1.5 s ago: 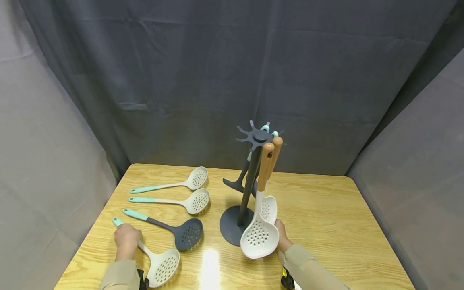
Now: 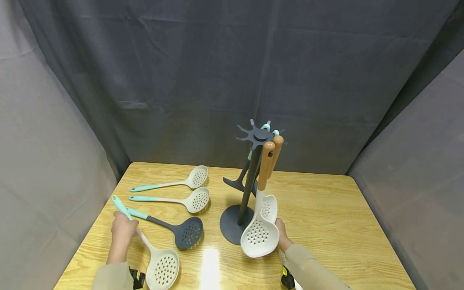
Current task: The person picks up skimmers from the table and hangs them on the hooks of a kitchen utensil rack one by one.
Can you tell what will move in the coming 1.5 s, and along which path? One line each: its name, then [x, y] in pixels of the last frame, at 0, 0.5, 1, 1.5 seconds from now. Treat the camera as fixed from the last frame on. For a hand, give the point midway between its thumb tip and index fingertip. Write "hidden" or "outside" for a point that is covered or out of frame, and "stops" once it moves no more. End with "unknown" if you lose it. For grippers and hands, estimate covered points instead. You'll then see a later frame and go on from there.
white skimmer with mint handle: [154, 251] [158, 230] [161, 187] [184, 165]
left hand: [136, 216] [152, 185] [169, 158] [195, 142]

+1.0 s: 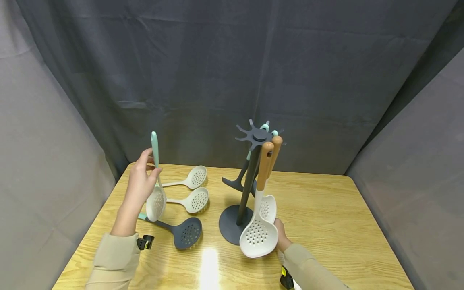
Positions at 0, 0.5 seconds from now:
white skimmer with mint handle: [160, 187] [183, 165]
left hand: [167, 159] [194, 142]

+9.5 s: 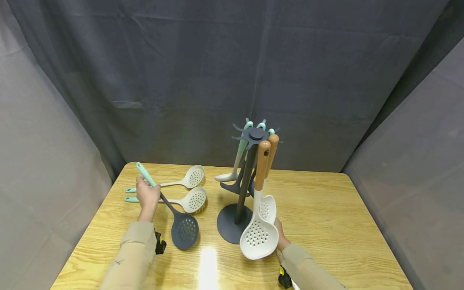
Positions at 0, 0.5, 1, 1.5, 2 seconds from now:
dark gray skimmer with mint handle: [175, 213] [182, 193] [190, 184] [203, 145] [215, 140]
left hand: [161, 180] [177, 153] [196, 143] [212, 140] [224, 139]

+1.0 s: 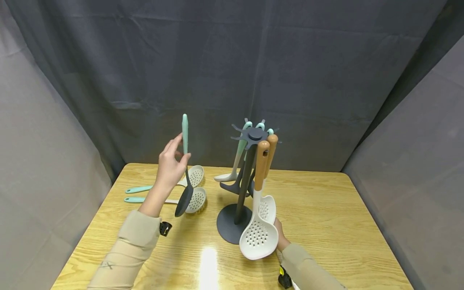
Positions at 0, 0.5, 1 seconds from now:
dark gray skimmer with mint handle: [189, 184] [202, 145] [214, 141]
left hand: [195, 143] [212, 140] [223, 139]

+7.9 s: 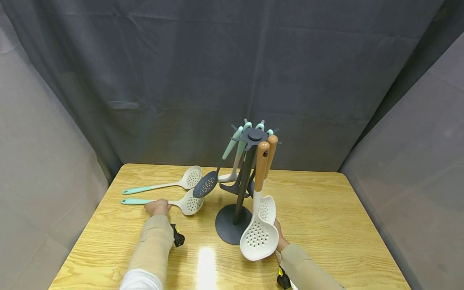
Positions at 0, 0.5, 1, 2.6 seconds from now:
white skimmer with mint handle: [178, 203] [177, 204] [169, 203] [181, 180]
left hand: [169, 201] [164, 203] [161, 189] [192, 164]

